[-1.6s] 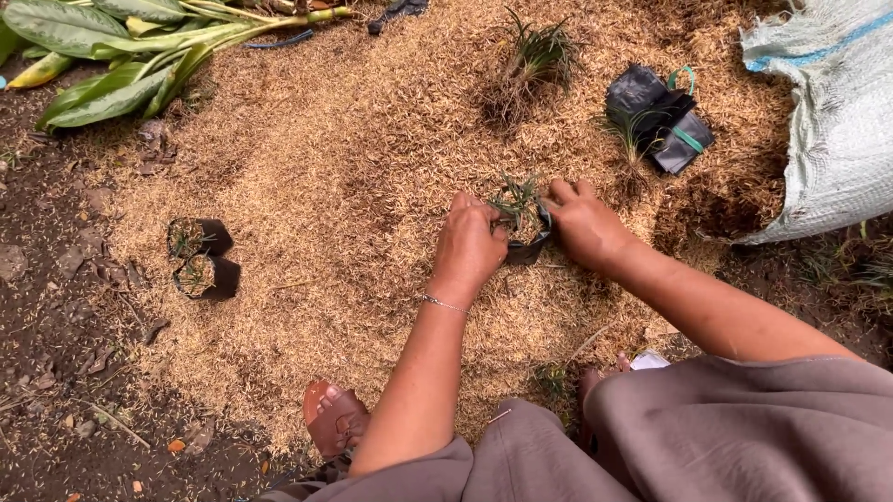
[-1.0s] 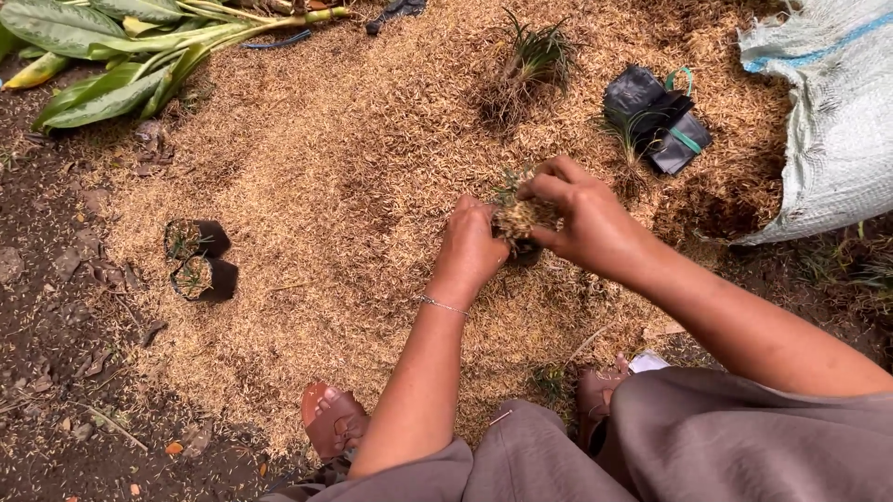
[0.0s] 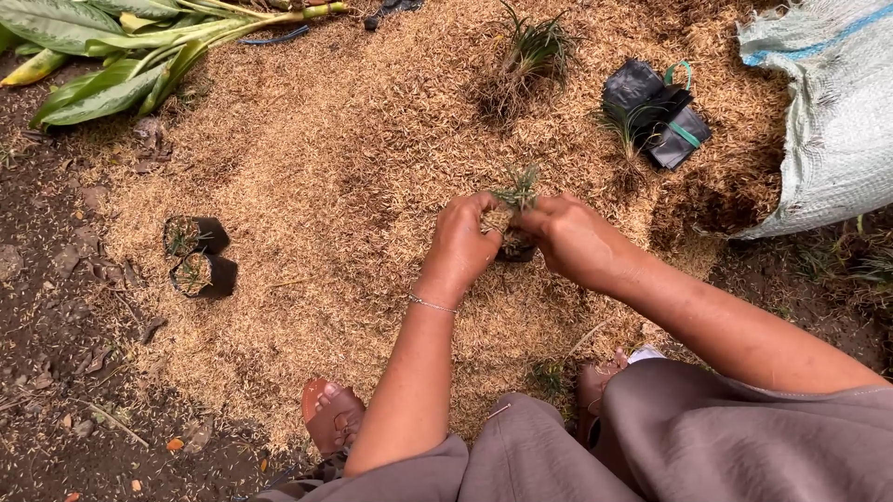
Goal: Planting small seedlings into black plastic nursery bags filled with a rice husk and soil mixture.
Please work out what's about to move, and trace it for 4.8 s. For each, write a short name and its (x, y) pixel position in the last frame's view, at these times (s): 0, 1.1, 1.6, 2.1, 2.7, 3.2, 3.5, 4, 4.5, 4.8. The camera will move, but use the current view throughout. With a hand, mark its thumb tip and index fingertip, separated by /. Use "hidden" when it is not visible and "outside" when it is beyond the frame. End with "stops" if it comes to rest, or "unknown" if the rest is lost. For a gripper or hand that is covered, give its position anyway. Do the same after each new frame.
left hand: (494, 244)/(498, 210) (486, 247)/(492, 236) (525, 252)/(521, 250) (523, 253)/(499, 236) (524, 265)/(516, 254) (524, 266)/(517, 254) (529, 263)/(523, 252) (496, 253)/(495, 248) (470, 208)/(472, 196) (498, 216)/(500, 213)
right hand: (537, 234)/(524, 239) (542, 241)/(532, 224) (552, 261)/(530, 251) (554, 238)/(537, 222) (552, 257)/(534, 244) (549, 259)/(532, 238) (549, 252)/(520, 242) (540, 260)/(518, 236) (549, 231)/(540, 224) (533, 235)/(519, 213)

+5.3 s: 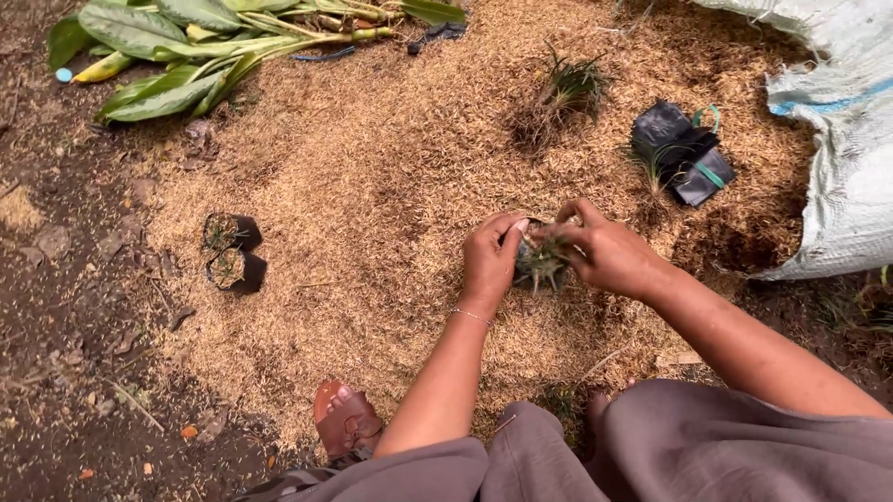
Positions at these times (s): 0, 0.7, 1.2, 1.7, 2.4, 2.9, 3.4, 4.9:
left hand: (519, 229)/(525, 223) (506, 238)/(517, 231) (517, 246)/(518, 232) (510, 239)/(519, 232) (506, 235)/(514, 232) (504, 250)/(514, 251) (526, 253)/(527, 242) (524, 273)/(520, 268)
right hand: (571, 259)/(550, 247) (591, 273)/(568, 252) (584, 248)/(568, 222) (556, 248)/(534, 229) (558, 253)/(535, 251) (566, 253)/(560, 251) (574, 266)/(564, 262) (561, 263)/(550, 235)

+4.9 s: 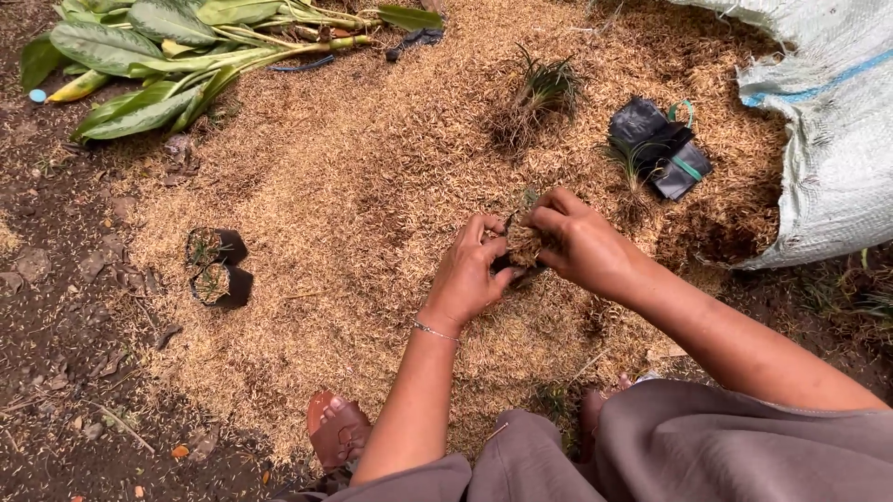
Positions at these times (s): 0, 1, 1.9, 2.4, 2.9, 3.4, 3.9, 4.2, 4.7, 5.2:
left hand: (509, 275)/(505, 269) (500, 282)/(509, 265) (516, 263)/(515, 238) (544, 291)/(535, 277) (529, 273)/(522, 280) (500, 264)/(494, 273) (501, 274)/(496, 244) (480, 279)/(493, 256) (511, 286)/(509, 267) (513, 284)/(512, 277)
right hand: (545, 263)/(532, 236) (538, 261)/(528, 260) (556, 262)/(551, 260) (548, 260)/(532, 237) (546, 264)/(522, 233) (543, 260)/(524, 224) (550, 274)/(533, 232) (542, 266)/(536, 236) (560, 288)/(542, 258) (547, 273)/(548, 267)

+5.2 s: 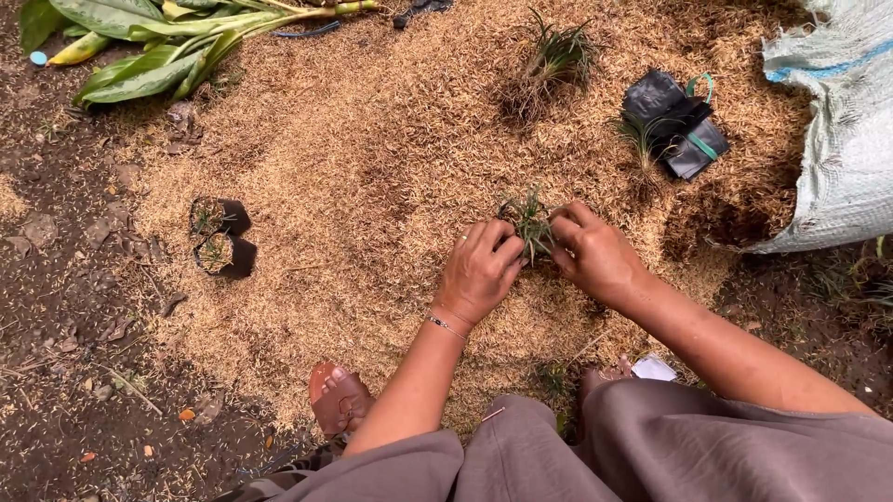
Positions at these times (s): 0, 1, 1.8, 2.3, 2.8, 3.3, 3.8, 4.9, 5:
black nursery bag with grassy seedling: (529, 231) (526, 236) (521, 237) (526, 246) (524, 242) (523, 243) (519, 245) stops
left hand: (515, 261)/(515, 254) (514, 271)/(514, 250) (505, 256)/(488, 228) (493, 264)/(488, 258) (488, 253)/(480, 237) (482, 246)/(484, 232) (476, 256)/(480, 236) (500, 239)/(499, 226) (498, 241)/(499, 223)
right hand: (550, 251)/(552, 245) (534, 275)/(539, 267) (539, 249)/(531, 224) (546, 260)/(525, 238) (543, 263)/(521, 242) (541, 262)/(520, 243) (534, 261)/(518, 238) (545, 240)/(529, 235) (552, 253)/(529, 249)

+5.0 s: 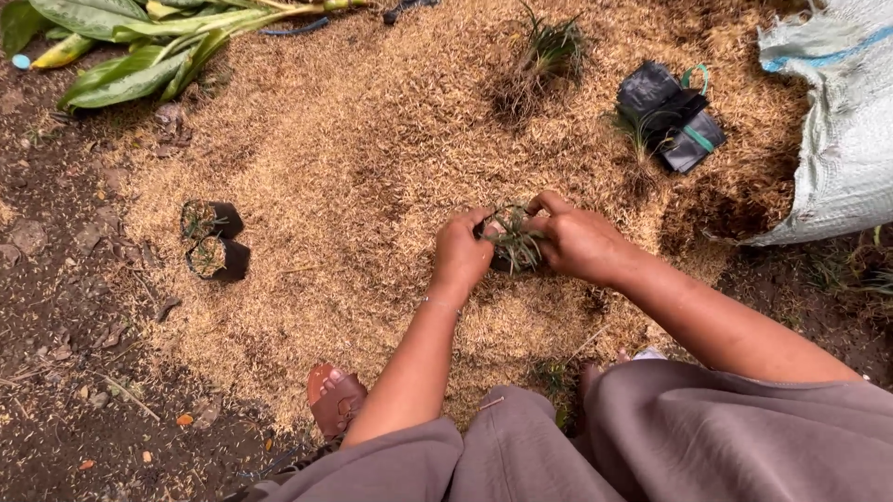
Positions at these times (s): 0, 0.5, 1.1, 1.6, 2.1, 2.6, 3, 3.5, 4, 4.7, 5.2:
left hand: (494, 236)/(494, 218) (511, 269)/(503, 260) (521, 257)/(506, 258) (523, 257)/(519, 258) (521, 257)/(511, 250) (509, 229)/(512, 209) (511, 224)/(515, 215) (530, 242)/(518, 197) (508, 257)/(497, 213) (481, 229)/(491, 199) (493, 221)/(501, 210)
right hand: (548, 248)/(525, 243) (551, 273)/(535, 260) (558, 256)/(533, 256) (557, 244)/(521, 234) (547, 316)/(550, 256) (586, 265)/(571, 229) (545, 242)/(541, 209) (541, 252)/(538, 236) (557, 220)/(545, 206) (538, 236)/(528, 223) (548, 236)/(536, 213)

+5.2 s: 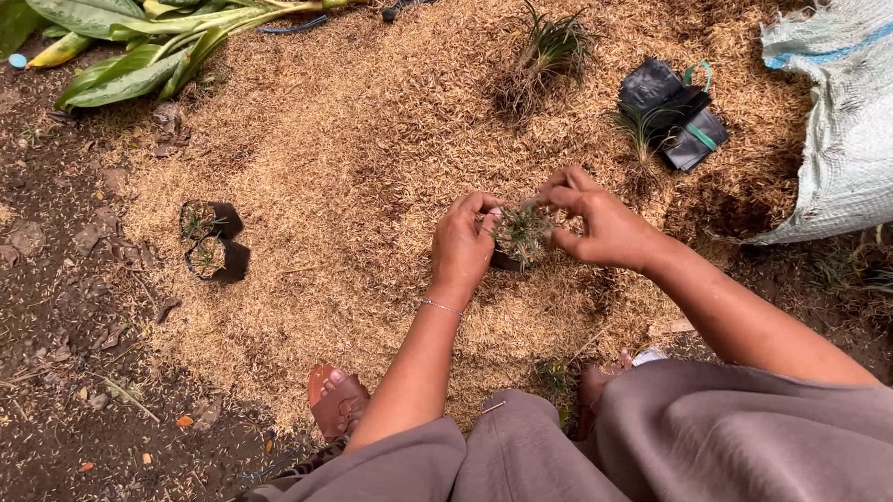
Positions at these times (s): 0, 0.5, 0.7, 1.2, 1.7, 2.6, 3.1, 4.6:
left hand: (494, 220)/(502, 209) (504, 228)/(490, 219) (499, 261)/(500, 258) (515, 260)/(507, 267) (492, 254)/(494, 255) (503, 234)/(499, 217) (501, 233)/(498, 219) (552, 299)/(541, 282)
right hand: (550, 235)/(538, 212) (543, 260)/(543, 245) (544, 256)/(543, 250) (550, 247)/(541, 249) (543, 263)/(539, 253) (538, 239)/(527, 223) (536, 244)/(522, 236) (537, 253)/(538, 230)

